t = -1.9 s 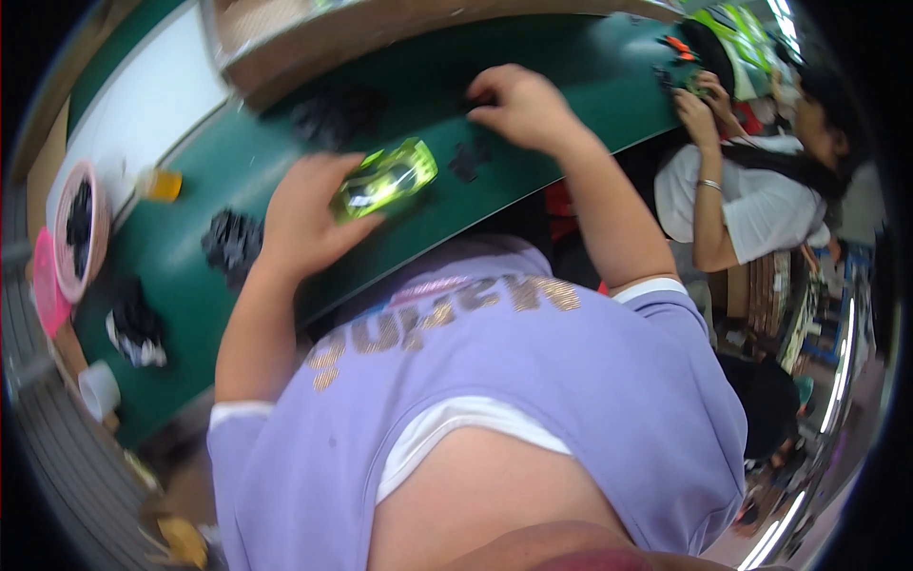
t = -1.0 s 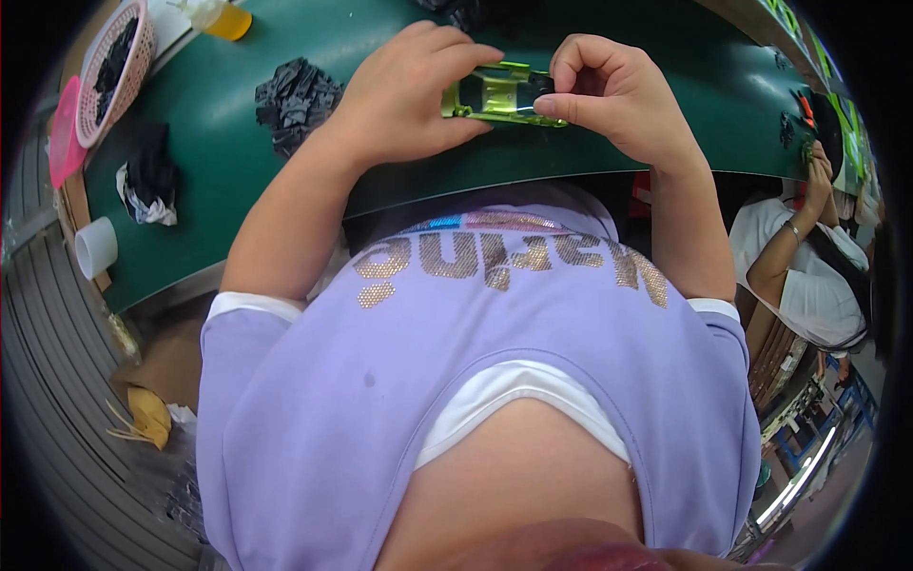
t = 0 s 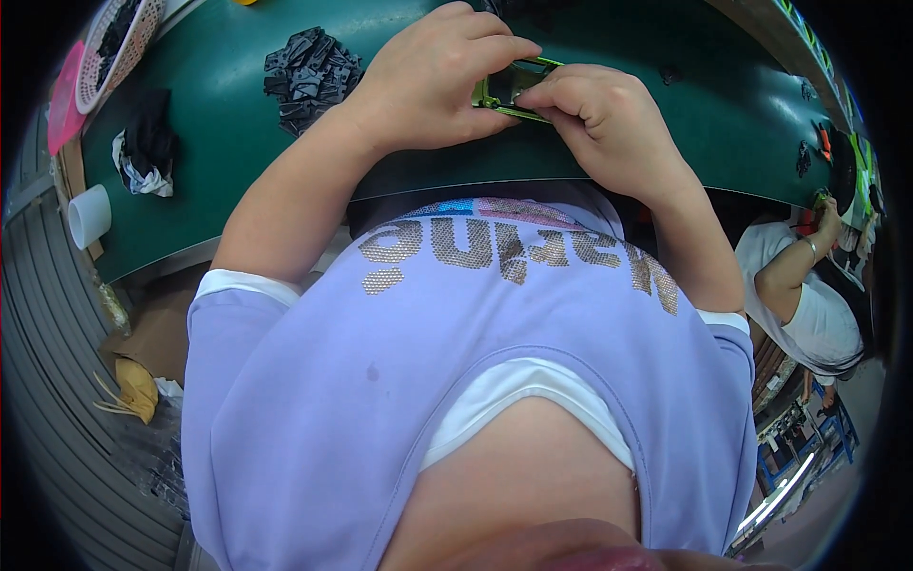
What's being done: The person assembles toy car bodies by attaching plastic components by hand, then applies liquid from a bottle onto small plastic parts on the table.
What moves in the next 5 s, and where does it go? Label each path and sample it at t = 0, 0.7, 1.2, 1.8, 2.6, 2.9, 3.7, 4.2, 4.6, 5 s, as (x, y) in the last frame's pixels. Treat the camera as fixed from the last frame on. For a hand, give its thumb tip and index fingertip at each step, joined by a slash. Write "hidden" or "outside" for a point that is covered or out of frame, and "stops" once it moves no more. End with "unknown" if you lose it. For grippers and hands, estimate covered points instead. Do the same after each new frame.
green toy car body: (519, 89) (526, 77) (528, 76) (538, 68) (543, 141) (544, 128) (520, 51) (518, 30) (519, 38) (496, 27)
left hand: (505, 107)/(543, 53) (507, 100)/(503, 87) (508, 97)/(511, 94) (510, 87)/(519, 52) (520, 64)/(548, 64) (516, 50)/(554, 56) outside outside outside/(453, 1) outside/(426, 9)
right hand: (551, 104)/(532, 100) (540, 110)/(532, 74) (544, 111)/(543, 101) (564, 96)/(559, 77) (561, 87)/(560, 74) (556, 77)/(554, 70) (514, 105)/(506, 58) (515, 100)/(525, 70) (491, 100)/(504, 89) (468, 87)/(480, 80)

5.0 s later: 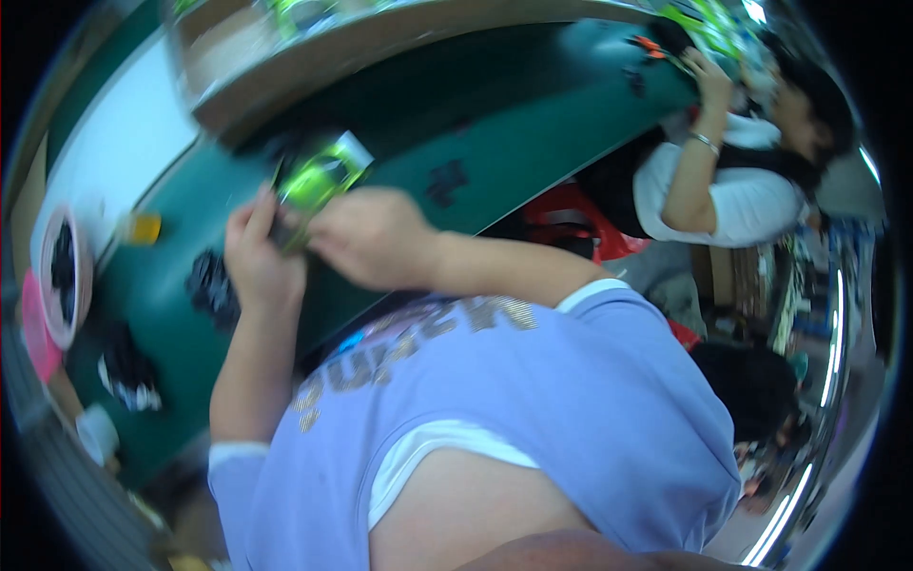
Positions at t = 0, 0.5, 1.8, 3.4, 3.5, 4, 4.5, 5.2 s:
green toy car body: (315, 186) (300, 186) (322, 196) (225, 33) (225, 33) hidden hidden hidden
green toy car body: (302, 14) (302, 14) (302, 14) outside (339, 14) (391, 244) (364, 220) (383, 247)
small black plastic part: hidden hidden hidden hidden hidden hidden (481, 155) (419, 165)
left hand: (261, 191)/(268, 195) (243, 194)/(246, 202) (253, 194)/(248, 203) (283, 188)/(282, 184) (293, 196)/(279, 181) (369, 268)/(380, 211) (353, 235)/(333, 194) (370, 252)/(353, 228)
right hand: (320, 244)/(324, 235) (318, 244)/(336, 234) (374, 196)/(360, 165) outside outside (422, 190)/(427, 205) (483, 164)/(492, 149) (433, 180)/(418, 161)

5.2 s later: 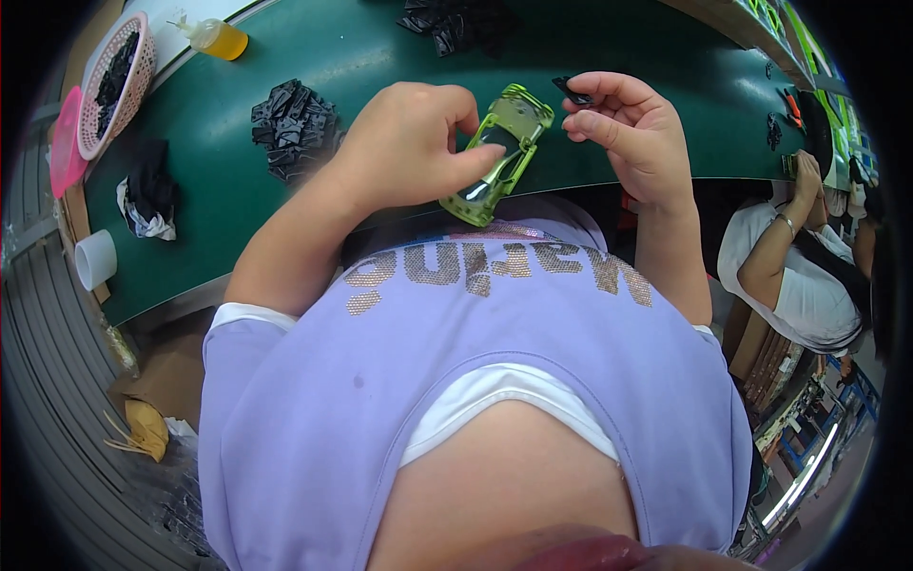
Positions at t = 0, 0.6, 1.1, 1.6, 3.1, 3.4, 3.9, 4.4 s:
green toy car body: (498, 153) (502, 144) (487, 145) stops
small black plastic part: (572, 90) (512, 135) (487, 130) (486, 128) (487, 121) stops
left hand: (479, 152)/(470, 120) (473, 124)/(490, 106) (467, 134)/(466, 112) (468, 134)/(465, 113) (480, 127)/(463, 116) (477, 126)/(461, 113) (470, 120)/(459, 108) (470, 119)/(459, 107)
right hand: (583, 110)/(570, 85) (534, 136)/(533, 122) (509, 138)/(506, 125) (510, 132)/(511, 124) (507, 123)/(508, 114) (508, 122)/(507, 116) (502, 123)/(504, 114) (509, 113)/(520, 107)

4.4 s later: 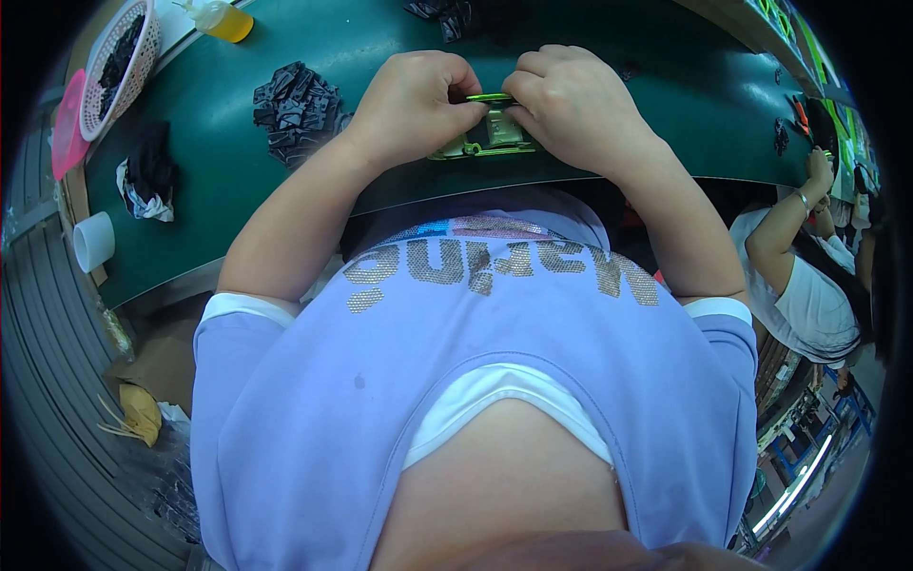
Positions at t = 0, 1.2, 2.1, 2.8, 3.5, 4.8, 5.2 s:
right hand: (517, 103)/(528, 97) (520, 105)/(525, 98) (515, 118)/(513, 99) (514, 119)/(511, 95) (518, 92)/(522, 89) (513, 89)/(505, 86) (507, 92)/(499, 88)

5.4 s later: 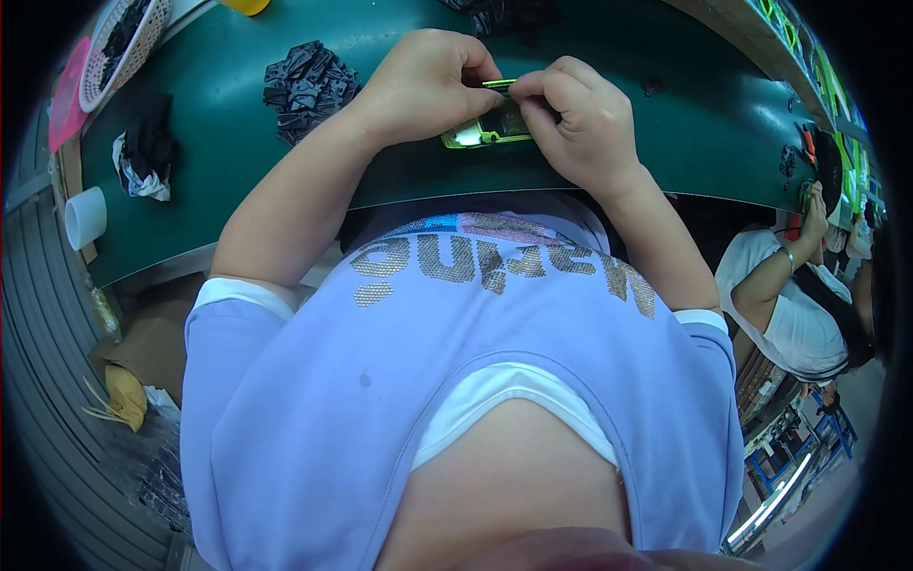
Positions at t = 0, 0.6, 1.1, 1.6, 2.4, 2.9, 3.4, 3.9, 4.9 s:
green toy car body: (501, 116) (506, 113) (510, 118) (514, 110) (522, 103) (515, 103) (512, 101) (517, 97) (523, 119)
small black plastic part: (651, 86) (651, 86) (651, 86) (647, 83) (641, 78) (500, 114) (500, 111) hidden hidden
left hand: (494, 99)/(488, 84) (492, 89)/(485, 75) (495, 95)/(485, 83) (503, 127)/(501, 70) (481, 117)/(517, 64) (484, 112)/(524, 68) (495, 112)/(515, 75) (498, 122)/(496, 110) (512, 61)/(533, 54)
right hand: (526, 95)/(525, 92) (537, 89)/(538, 82) (529, 98)/(534, 90) (641, 72)/(639, 61) (652, 94)/(651, 84) (532, 120)/(529, 117) (539, 116)/(524, 115) (528, 132)/(531, 124) (555, 107)/(553, 81)

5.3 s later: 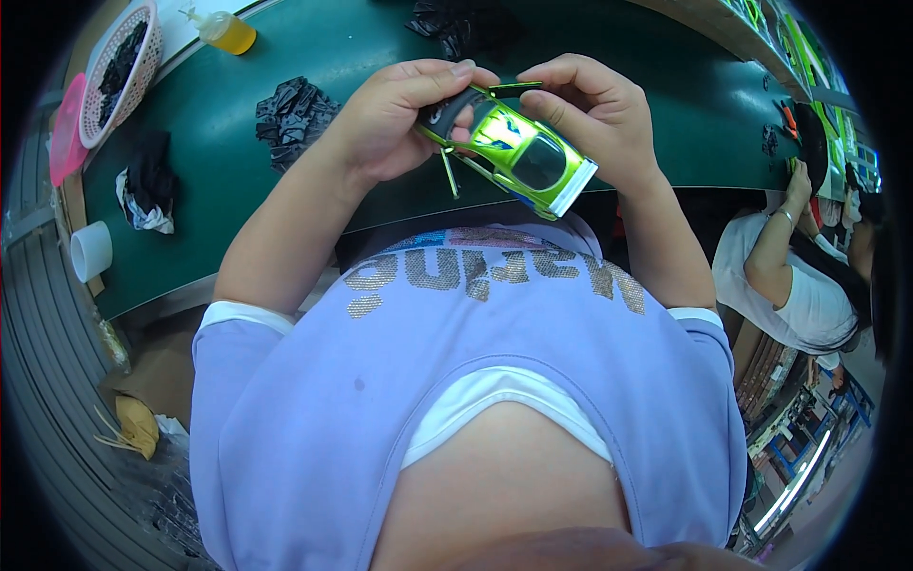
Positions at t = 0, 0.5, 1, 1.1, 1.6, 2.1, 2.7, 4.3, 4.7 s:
green toy car body: (506, 146) (512, 152) (516, 152) (518, 150) (485, 57) (473, 52) (472, 79) outside hidden
left hand: (465, 69)/(496, 84) (469, 74)/(500, 90) (479, 76)/(498, 98) (485, 79)/(490, 103) (404, 25)/(429, 49) (401, 27)/(427, 51) (422, 29)/(441, 69) outside outside
right hand: (524, 101)/(522, 89) (525, 108)/(527, 96) (511, 109)/(507, 95) (506, 101)/(499, 90) (476, 137)/(478, 105) (469, 115)/(471, 102) (487, 116)/(467, 28) (719, 9)/(755, 5) outside

